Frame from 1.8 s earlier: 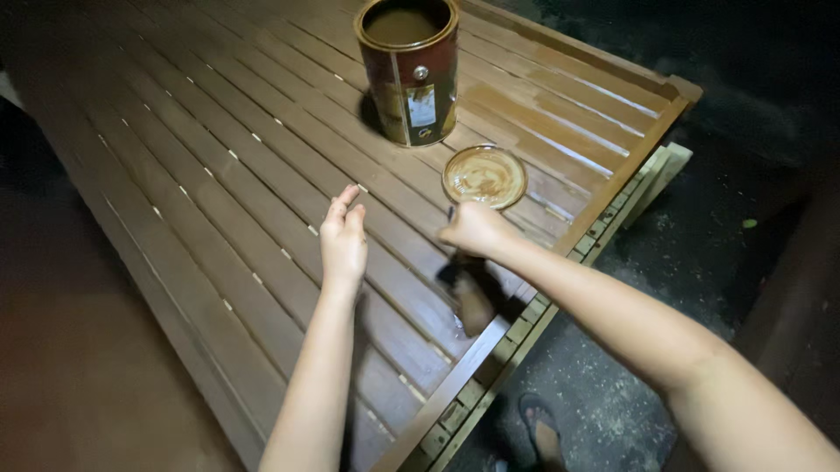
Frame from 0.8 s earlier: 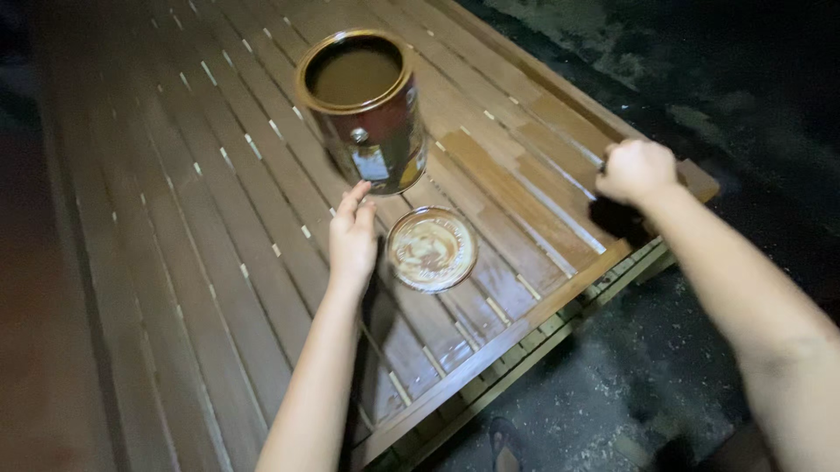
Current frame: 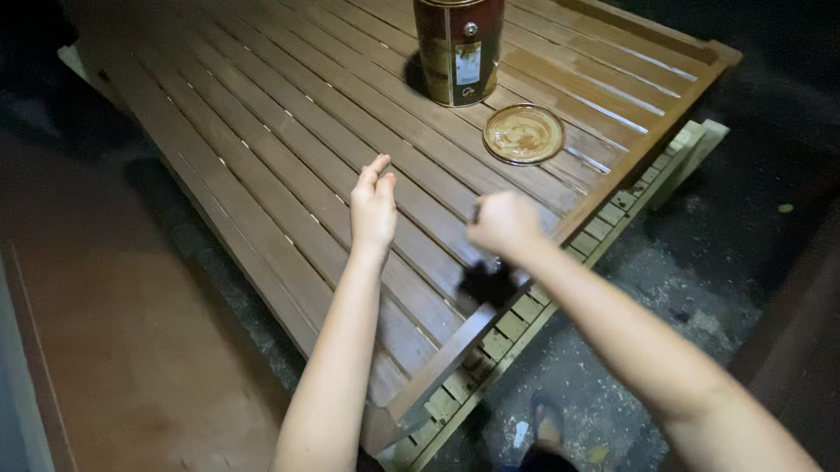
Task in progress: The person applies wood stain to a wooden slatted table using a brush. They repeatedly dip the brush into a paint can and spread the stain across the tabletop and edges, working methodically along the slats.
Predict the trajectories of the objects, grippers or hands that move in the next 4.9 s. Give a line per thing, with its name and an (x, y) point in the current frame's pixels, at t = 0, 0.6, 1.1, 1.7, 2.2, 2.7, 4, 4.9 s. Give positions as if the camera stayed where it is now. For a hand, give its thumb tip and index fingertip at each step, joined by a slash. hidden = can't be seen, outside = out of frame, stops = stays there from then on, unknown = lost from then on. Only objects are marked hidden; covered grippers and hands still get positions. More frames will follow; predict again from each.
paintbrush with yellow and black handle: (490, 261) (575, 235) (568, 251) (603, 243) (594, 249) (574, 277) (475, 402) (555, 379)
left hand: (390, 177)/(388, 158) (386, 187)/(384, 169) (436, 168)/(433, 152) (449, 167)/(446, 151) (421, 203)/(424, 188) (415, 219)/(416, 202) (406, 275)/(412, 259) (400, 291)/(408, 274)
right hand: (477, 224)/(481, 220) (613, 228)/(613, 223) (614, 252)/(609, 246) (648, 245)/(646, 243) (635, 261)/(633, 263) (610, 293)/(609, 295) (520, 410)/(518, 405) (608, 396)/(605, 383)

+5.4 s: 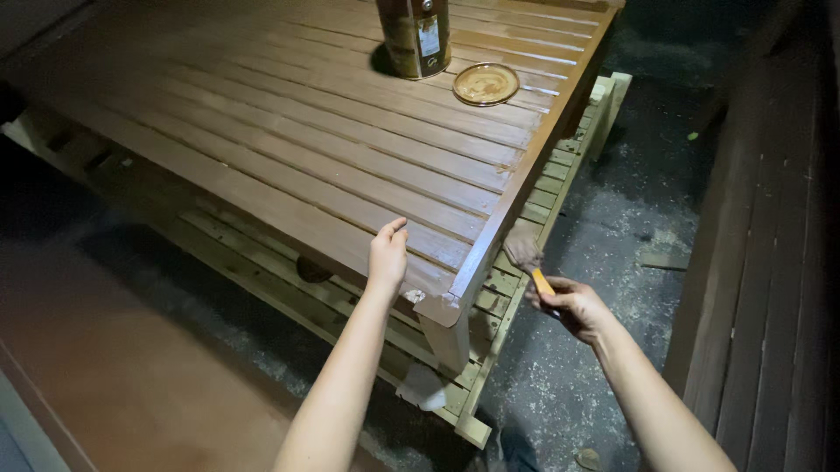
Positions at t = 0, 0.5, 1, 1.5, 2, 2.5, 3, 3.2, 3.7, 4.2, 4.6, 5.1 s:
paintbrush with yellow and black handle: (533, 266) (519, 305) (563, 219) (510, 314) (551, 226) (516, 306) (503, 345) (530, 308) (513, 345) (494, 321) (517, 270) (514, 327)
left hand: (403, 231)/(405, 220) (412, 230)/(412, 219) (416, 225)/(416, 215) (428, 220)/(429, 209) (418, 221)/(419, 210) (430, 224)/(432, 214) (420, 233)/(422, 222) (424, 237)/(427, 226) (431, 238)/(435, 227) (425, 231)/(427, 219) (416, 231)/(419, 218) (423, 225)/(424, 211)
right hand: (545, 294)/(540, 276) (529, 318)/(532, 317) (566, 232)/(569, 230) (524, 330)/(524, 323) (555, 239)/(558, 238) (529, 324)/(529, 318) (510, 357)/(509, 352) (532, 323)/(534, 320) (519, 357)/(521, 352) (490, 334)/(500, 318) (517, 279)/(527, 272) (532, 345)/(529, 331)

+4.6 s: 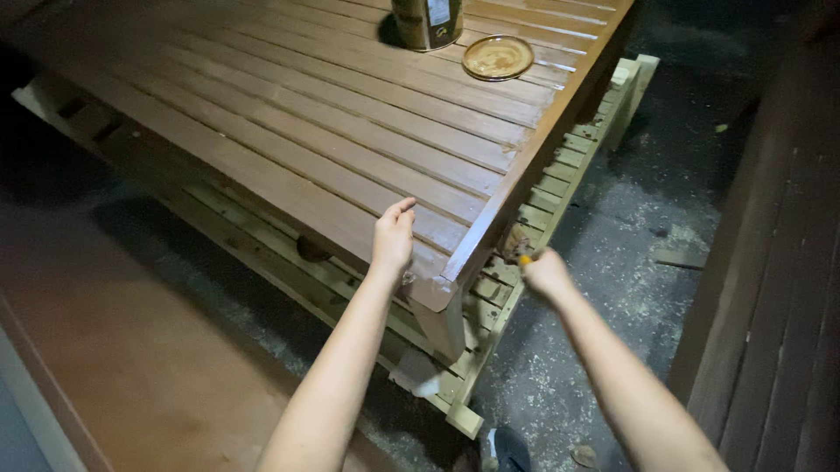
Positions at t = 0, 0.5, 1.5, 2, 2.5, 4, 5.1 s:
paintbrush with yellow and black handle: (520, 254) (512, 312) (490, 269) (484, 276) (490, 265) (528, 267) (537, 224)
left hand: (412, 207)/(418, 194) (420, 200)/(422, 186) (397, 208)/(403, 196) (396, 201)/(402, 189) (394, 204)/(399, 192) (412, 202)/(417, 191) (394, 207)/(402, 197)
right hand: (519, 263)/(531, 257) (529, 331)/(527, 317) (518, 274)/(511, 274) (513, 277)/(509, 276) (519, 265)/(507, 264) (545, 283)/(544, 273) (530, 229)/(539, 221)

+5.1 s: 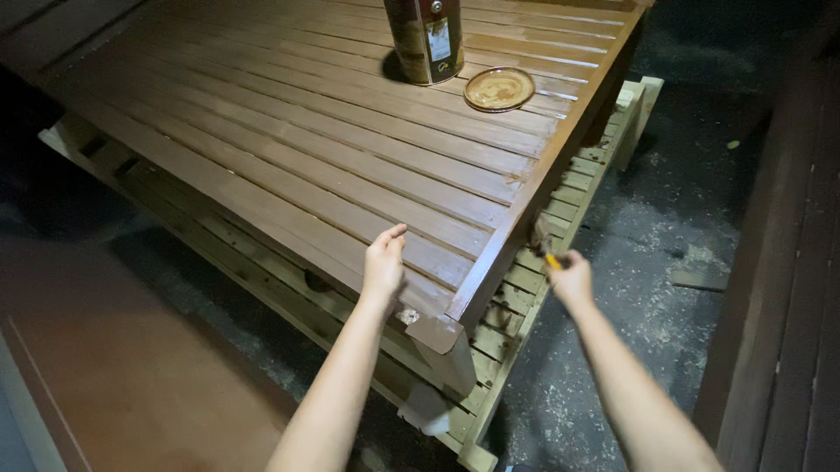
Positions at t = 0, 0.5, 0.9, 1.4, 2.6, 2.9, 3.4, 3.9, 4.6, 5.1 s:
paintbrush with yellow and black handle: (546, 253) (567, 290) (527, 291) (528, 338) (595, 161) (561, 226) (520, 341) (528, 283) (590, 252) (510, 311)
left hand: (399, 240)/(407, 230) (431, 225)/(436, 214) (420, 232)/(426, 221) (420, 225)/(427, 213) (411, 182)/(414, 175) (408, 189)/(414, 180) (408, 210)/(415, 199) (386, 209)/(393, 198) (382, 218)/(390, 207) (374, 221)/(383, 210)
right hand: (539, 259)/(548, 250) (567, 304)/(573, 298) (525, 305)/(535, 294) (556, 360)/(547, 349) (588, 165)/(599, 159) (553, 233)/(565, 228) (524, 360)/(529, 349) (550, 291)/(551, 293) (597, 266)/(607, 260) (529, 311)/(525, 307)

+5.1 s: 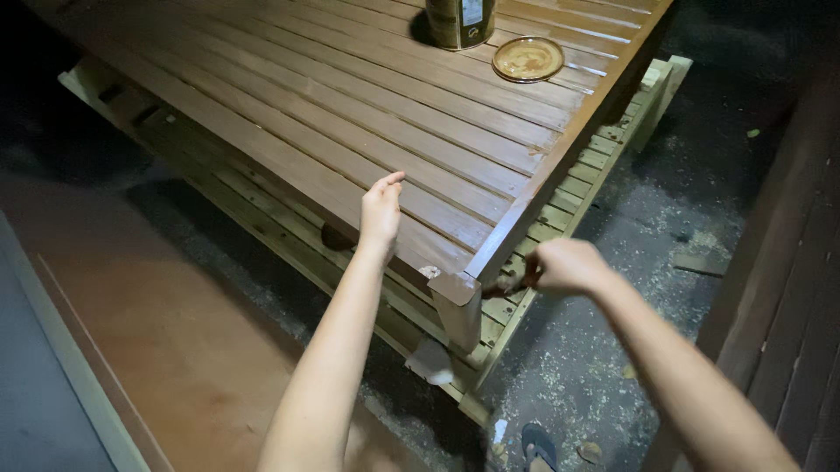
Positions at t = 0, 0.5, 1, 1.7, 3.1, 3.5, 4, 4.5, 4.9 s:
paintbrush with yellow and black handle: (520, 281) (539, 271) (590, 110) outside outside outside outside outside (344, 121)
left hand: (396, 186)/(404, 175) (393, 186)/(402, 176) (392, 139)/(400, 129) (397, 76)/(401, 70) (358, 76)/(353, 72) (365, 75)/(360, 69) (347, 104)/(341, 98) (320, 128)/(311, 120) (360, 306)/(340, 308)
right hand: (537, 281)/(534, 278) (560, 277)/(561, 268) (630, 128)/(623, 118) outside outside outside outside outside (381, 123)/(360, 135)

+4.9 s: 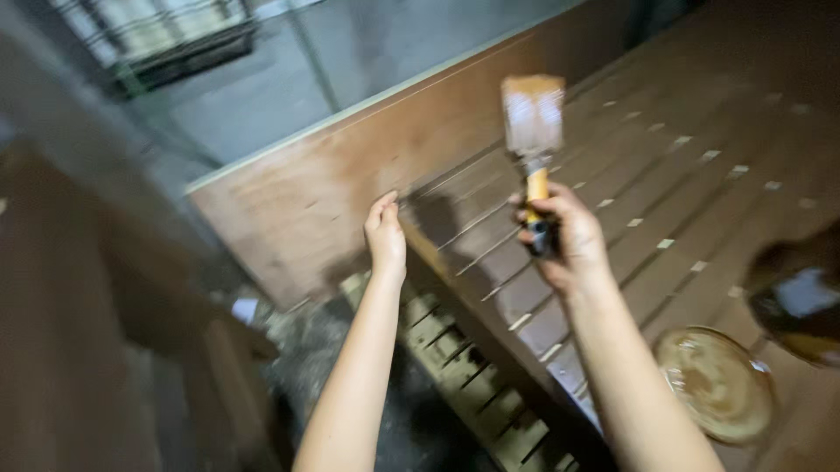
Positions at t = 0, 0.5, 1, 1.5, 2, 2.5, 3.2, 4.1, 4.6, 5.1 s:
paintbrush with yellow and black handle: (535, 165) (388, 298) (404, 288) (408, 298) (413, 292) (418, 302) (427, 299) (428, 300) (428, 307) (420, 307)
left hand: (390, 201)/(397, 191) (329, 276)/(333, 265) (346, 296)/(348, 284) (336, 310)/(338, 299) (341, 308)/(342, 296) (336, 314)/(338, 303) (337, 319)/(340, 308) (342, 323)/(347, 313) stops
right hand: (539, 204)/(532, 188) (394, 316)/(389, 309) (404, 287)/(410, 287) (407, 289)/(413, 288) (409, 293)/(414, 295) (422, 303)/(413, 304) (432, 304)/(422, 305) (435, 304)/(428, 311) (436, 309)/(428, 310) (428, 303)/(417, 304)

